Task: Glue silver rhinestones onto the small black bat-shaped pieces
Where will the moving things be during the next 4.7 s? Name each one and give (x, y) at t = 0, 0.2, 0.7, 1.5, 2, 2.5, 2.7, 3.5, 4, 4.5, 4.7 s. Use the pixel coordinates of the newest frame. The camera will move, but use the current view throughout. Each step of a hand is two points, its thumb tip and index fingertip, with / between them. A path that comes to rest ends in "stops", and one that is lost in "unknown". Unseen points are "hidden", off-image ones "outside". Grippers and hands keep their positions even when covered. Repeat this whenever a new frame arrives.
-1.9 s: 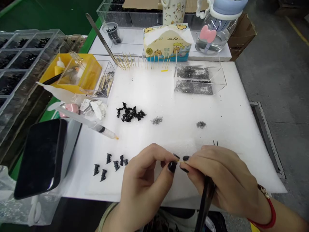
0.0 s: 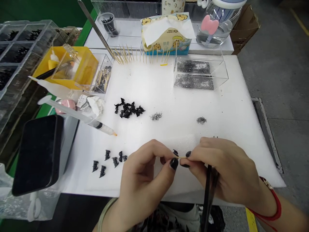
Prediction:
black tweezers with yellow end: (209, 193) (208, 193) (202, 193) (204, 194) (205, 192) (199, 193) (195, 195) (198, 196) (200, 196) (193, 200) (191, 200)
left hand: (172, 155)/(176, 165) (173, 155)/(177, 163) (172, 156)/(173, 164) (171, 157)/(173, 165) (172, 154)/(173, 157) (174, 154)/(175, 162) (171, 156)/(172, 163) (170, 160)/(171, 167) (171, 158)/(174, 165) (170, 155)/(171, 162) (169, 155)/(170, 162)
right hand: (188, 157)/(188, 164) (188, 157)/(188, 165) (188, 158)/(186, 164) (188, 156)/(186, 164) (189, 155)/(187, 162) (188, 160)/(187, 165) (187, 159)/(186, 164) (190, 160)/(186, 164) (188, 161)/(187, 164) (183, 166)/(182, 165) (182, 166)/(182, 166)

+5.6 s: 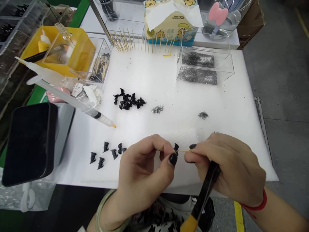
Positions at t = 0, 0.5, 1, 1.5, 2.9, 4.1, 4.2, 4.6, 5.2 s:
black tweezers with yellow end: (208, 185) (210, 189) (203, 197) (205, 202) (201, 188) (197, 189) (197, 190) (202, 189) (207, 198)
thin wooden pick: (185, 151) (186, 156) (191, 166) (185, 163) (184, 151) (183, 151) (182, 150) (183, 153) (185, 154)
left hand: (173, 150)/(174, 160) (177, 155)/(174, 165) (176, 160)/(175, 167) (177, 156)/(175, 166) (172, 152)/(175, 157) (172, 152)/(174, 158) (172, 152)/(175, 159) (172, 150)/(176, 158) (171, 147)/(172, 155)
right hand: (190, 149)/(189, 154) (191, 156)/(189, 158) (188, 164)/(185, 164) (192, 163)/(185, 159) (188, 153)/(182, 154) (188, 157)/(180, 149) (188, 157)/(180, 148) (191, 156)/(183, 153) (194, 160)/(186, 153)

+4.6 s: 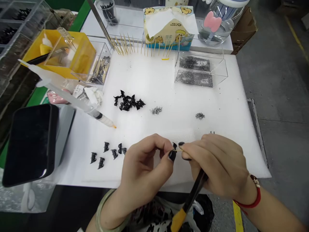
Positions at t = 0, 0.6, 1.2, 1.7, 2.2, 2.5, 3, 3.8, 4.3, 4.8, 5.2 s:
black tweezers with yellow end: (198, 184) (203, 191) (200, 186) (199, 187) (200, 184) (198, 182) (210, 166) (187, 168) (202, 162) (191, 170) (195, 174)
thin wooden pick: (180, 151) (182, 152) (179, 150) (178, 152) (182, 151) (182, 151) (192, 133) (176, 139) (185, 133) (176, 141) (179, 143)
small white foam pad: (177, 143) (177, 143) (177, 143) (177, 143) (177, 143) (177, 143) (159, 142) (156, 140) (166, 148) (168, 149) (168, 149)
left hand: (171, 149)/(174, 156) (170, 146)/(170, 153) (172, 148)/(173, 155) (172, 148)/(172, 154) (170, 148)/(171, 154) (171, 147)/(172, 153) (156, 157)/(164, 161) (143, 153)/(151, 156) (157, 155)/(165, 160) (156, 158)/(160, 164) (150, 145)/(163, 136)
right hand: (187, 153)/(181, 151) (191, 157)/(183, 151) (188, 160)/(181, 149) (187, 158)/(180, 151) (191, 157)/(180, 147) (188, 156)/(181, 145) (198, 135)/(193, 131) (184, 140)/(179, 141) (193, 135)/(187, 137) (180, 144)/(178, 140) (186, 149)/(181, 142)

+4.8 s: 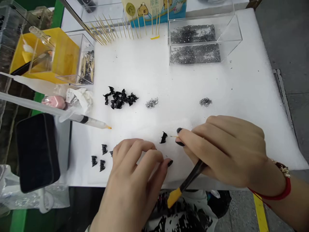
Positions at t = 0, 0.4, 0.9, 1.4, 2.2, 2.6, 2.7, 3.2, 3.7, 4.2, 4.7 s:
black tweezers with yellow end: (196, 170) (200, 177) (208, 179) (195, 199) (200, 188) (196, 183) (199, 182) (202, 182) (202, 182) (198, 183) (204, 186)
thin wooden pick: (176, 137) (179, 139) (184, 141) (172, 154) (175, 152) (174, 151) (175, 150) (176, 147) (177, 147) (175, 150) (179, 154)
small black bat-shaped piece: (164, 137) (164, 137) (168, 140) (160, 150) (167, 151) (166, 150) (167, 150) (165, 149) stops
left hand: (157, 157)/(161, 164) (147, 145)/(161, 133) (158, 147)/(169, 149) (161, 148)/(160, 145) (164, 150)/(166, 147) (163, 147)/(165, 144) (163, 147)/(165, 144) (163, 148)/(165, 145) (163, 148)/(164, 144) (163, 147)/(163, 145) (162, 149)/(164, 147)
right hand: (183, 139)/(178, 136) (189, 145)/(181, 139) (193, 146)/(183, 136) (188, 166)/(172, 157) (186, 150)/(178, 150) (179, 151)/(177, 149) (180, 153)/(178, 151) (186, 147)/(177, 146) (186, 147)/(180, 148) (189, 154)/(175, 150) (188, 151)/(177, 148)

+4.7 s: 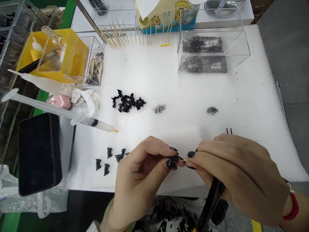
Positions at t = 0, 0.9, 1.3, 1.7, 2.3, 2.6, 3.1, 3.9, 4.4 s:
black tweezers with yellow end: (213, 197) (214, 198) (209, 194) (207, 193) (189, 135) (131, 110) (227, 34) (201, 69) (201, 69)
thin wooden pick: (189, 162) (185, 158) (183, 161) (184, 159) (119, 128) hidden hidden hidden hidden
small black bat-shaped piece: (174, 159) (175, 160) (174, 158) (174, 158) (177, 161) (185, 164) (184, 165) (182, 164) (187, 163)
left hand: (172, 156)/(176, 156) (169, 156)/(174, 156) (172, 154)/(174, 155) (172, 155)/(174, 155) (178, 164)/(179, 160) (180, 168)/(189, 161) (178, 168)/(188, 160) (178, 168)/(188, 162) (186, 170)/(187, 159)
right hand: (198, 160)/(187, 156) (196, 152)/(195, 170) (191, 157)/(189, 162) (190, 159)/(187, 160) (146, 115)/(138, 129) (122, 114)/(127, 117) (208, 3)/(194, 48) (98, 97)/(90, 17) (61, 128)/(80, 122)

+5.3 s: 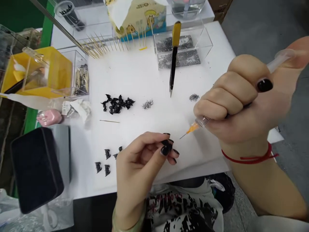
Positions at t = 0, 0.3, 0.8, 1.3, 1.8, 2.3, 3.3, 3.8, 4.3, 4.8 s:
black tweezers with yellow end: (174, 59) (174, 59) (174, 59) (174, 59) (174, 59) (174, 59) (174, 59) (174, 59) (178, 68) (218, 55)
small black bat-shaped piece: (167, 144) (169, 143) (165, 137) (167, 140) (169, 142) (169, 142) (172, 142) (178, 149) (152, 139) (155, 135)
glue syringe with orange needle: (241, 93) (231, 96) (223, 94) (225, 95) (217, 104) (216, 104) (144, 110) (116, 112) (116, 103) (116, 103)
left hand: (168, 142)/(168, 137) (166, 141)/(168, 135) (164, 136)/(164, 130) (165, 139)/(166, 134) (167, 140)/(170, 136) (168, 139)/(170, 135) (169, 140)/(172, 136) (175, 152)/(183, 146) (154, 139)/(152, 135) (155, 134)/(154, 131)

